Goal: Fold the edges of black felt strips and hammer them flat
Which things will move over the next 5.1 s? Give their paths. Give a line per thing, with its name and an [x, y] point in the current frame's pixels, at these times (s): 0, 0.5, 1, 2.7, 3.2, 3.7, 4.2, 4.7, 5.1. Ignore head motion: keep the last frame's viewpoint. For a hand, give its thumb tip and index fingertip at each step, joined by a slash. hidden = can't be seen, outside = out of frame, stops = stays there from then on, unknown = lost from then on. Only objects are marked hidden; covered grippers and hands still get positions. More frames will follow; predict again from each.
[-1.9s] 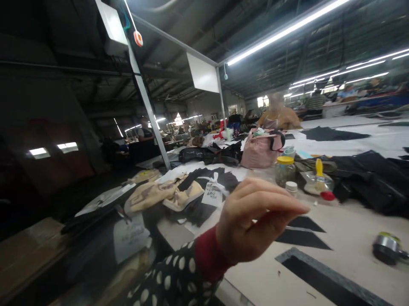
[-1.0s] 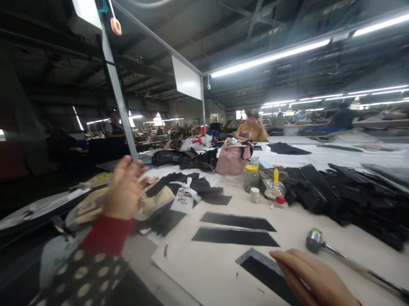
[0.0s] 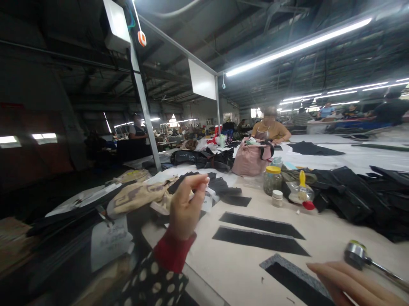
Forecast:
black felt strip: [261, 241] [261, 241] [261, 241] [329, 292] [310, 287] [333, 304] outside outside outside
left hand: [203, 187]/[206, 176] [179, 166]/[165, 154] [194, 163]/[185, 145] [313, 276]/[318, 266] [243, 207]/[251, 208] [261, 252]/[261, 232] [262, 262]/[263, 243] [260, 265]/[263, 248] [261, 266]/[265, 250]

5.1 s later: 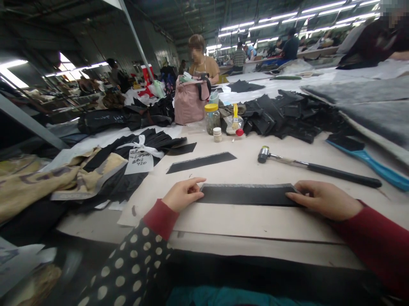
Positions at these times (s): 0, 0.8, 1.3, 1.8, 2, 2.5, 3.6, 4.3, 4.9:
black felt strip: [247, 195] [245, 195] [243, 192] [247, 195] [248, 195] [245, 194] [241, 194] [242, 194] [234, 196]
left hand: [203, 194]/[207, 181] [202, 194]/[206, 184] [198, 186]/[191, 196] [201, 195]/[199, 193] [202, 195]/[201, 189] [202, 195]/[203, 188] [202, 193]/[203, 182] [201, 193]/[206, 196] [291, 202]/[288, 203]
right hand: [285, 195]/[302, 202] [286, 196]/[302, 201] [284, 195]/[301, 202] [288, 197]/[305, 202] [288, 196]/[305, 201] [289, 196]/[306, 200] [289, 197]/[299, 199] [297, 203]/[285, 200] [305, 208]/[293, 204]

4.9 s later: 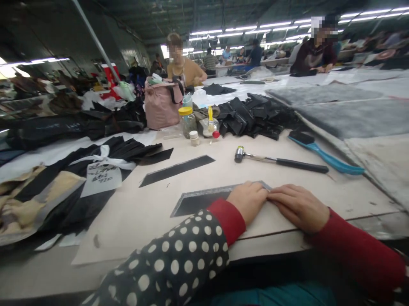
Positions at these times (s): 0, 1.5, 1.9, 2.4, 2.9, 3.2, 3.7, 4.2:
black felt strip: [214, 201] [212, 200] [216, 194] [216, 200] [216, 199] [211, 194] [216, 194] [218, 190]
left hand: [265, 199]/[263, 199] [262, 197]/[270, 192] [262, 198]/[273, 194] [268, 203]/[272, 198] [264, 199]/[271, 193] [260, 194]/[265, 191] [256, 194]/[254, 179] [249, 180]/[251, 180]
right hand: [277, 202]/[267, 199] [272, 196]/[267, 194] [276, 200]/[271, 198] [279, 204]/[272, 201] [280, 202]/[273, 199] [283, 202]/[275, 202] [258, 181]/[259, 186] [262, 178]/[258, 177]

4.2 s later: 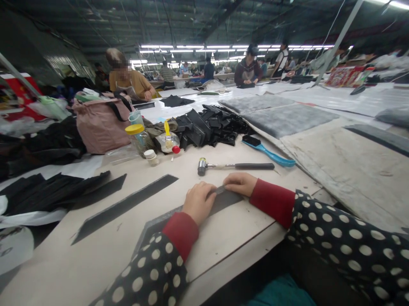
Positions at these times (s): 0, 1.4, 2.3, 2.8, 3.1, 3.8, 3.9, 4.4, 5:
black felt strip: [185, 214] [207, 209] [204, 206] [199, 210] [193, 212] [185, 213] [184, 215] [182, 216] [186, 214]
gray-edged black fabric strip: [180, 209] [210, 197] [209, 194] [203, 199] [197, 199] [183, 203] [183, 205] [181, 208] [186, 207]
left hand: [215, 194]/[216, 192] [202, 198]/[210, 196] [197, 196]/[206, 194] [196, 198]/[204, 197] [187, 202]/[194, 199] [167, 213]/[175, 201] [166, 212]/[173, 202] [170, 210]/[180, 207] [178, 213]/[180, 212]
right hand: [226, 188]/[223, 187] [220, 194]/[222, 195] [217, 194]/[219, 193] [208, 201]/[212, 200] [206, 200]/[207, 197] [195, 205]/[200, 203] [196, 206]/[198, 203] [195, 206]/[184, 206] [195, 206]/[198, 209]

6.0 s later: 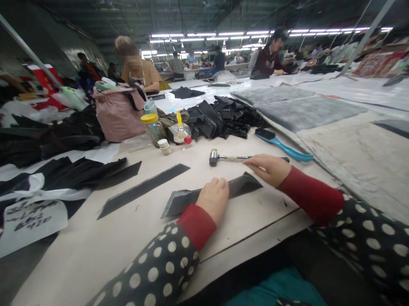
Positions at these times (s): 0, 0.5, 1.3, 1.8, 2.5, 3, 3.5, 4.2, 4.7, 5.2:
black felt strip: [204, 194] [209, 191] [210, 191] [210, 193] [213, 198] [212, 194] [226, 207] [238, 233] [235, 228] [233, 224]
gray-edged black fabric strip: [202, 191] [207, 189] [209, 188] [210, 191] [213, 196] [211, 190] [227, 204] [241, 230] [239, 224] [238, 220]
mallet with black handle: [248, 159] [253, 158] [286, 181] [274, 204] [254, 204] [243, 164] [249, 157] stops
left hand: [224, 192]/[228, 187] [234, 191]/[241, 182] [228, 197]/[235, 192] [225, 203]/[231, 197] [223, 215]/[229, 204] [224, 217]/[229, 206] [231, 219]/[229, 217] [241, 238]/[238, 235] [235, 225]/[230, 219] [202, 181]/[200, 194]
right hand: [248, 169]/[241, 167] [266, 168]/[259, 161] [315, 210]/[296, 188] [298, 213]/[281, 193] [271, 213]/[255, 197] [262, 200]/[247, 178] [260, 162]/[252, 154] [212, 199]/[200, 170] [209, 177]/[203, 171] [214, 174]/[206, 164]

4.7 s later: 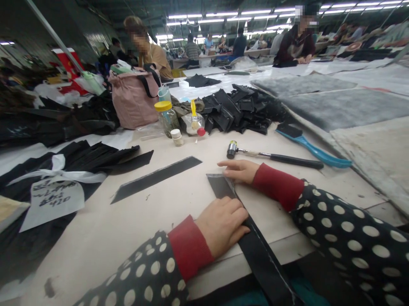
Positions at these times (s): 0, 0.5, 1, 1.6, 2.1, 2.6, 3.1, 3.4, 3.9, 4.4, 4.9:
black felt strip: [249, 234] [248, 230] [232, 233] [224, 231] [219, 232] [217, 234] [214, 235] [214, 235] [247, 229] [245, 229] [244, 226]
gray-edged black fabric strip: [254, 229] [254, 226] [239, 232] [233, 230] [228, 231] [226, 233] [223, 235] [222, 235] [255, 226] [252, 226] [252, 224]
left hand: [251, 231]/[245, 223] [216, 179]/[212, 192] [223, 183]/[219, 189] [216, 174]/[214, 177] [216, 173]/[211, 160] [215, 173]/[213, 158] [215, 173]/[211, 160] [216, 172]/[215, 169] [212, 174]/[213, 171] [210, 173]/[215, 173] [208, 174]/[215, 177]
right hand: [223, 173]/[217, 166] [230, 171]/[221, 159] [231, 172]/[222, 163] [227, 170]/[223, 164] [222, 176]/[222, 172] [223, 176]/[222, 172] [223, 177]/[222, 172] [224, 177]/[223, 166] [226, 173]/[224, 171] [225, 175]/[219, 173] [224, 175]/[219, 177]

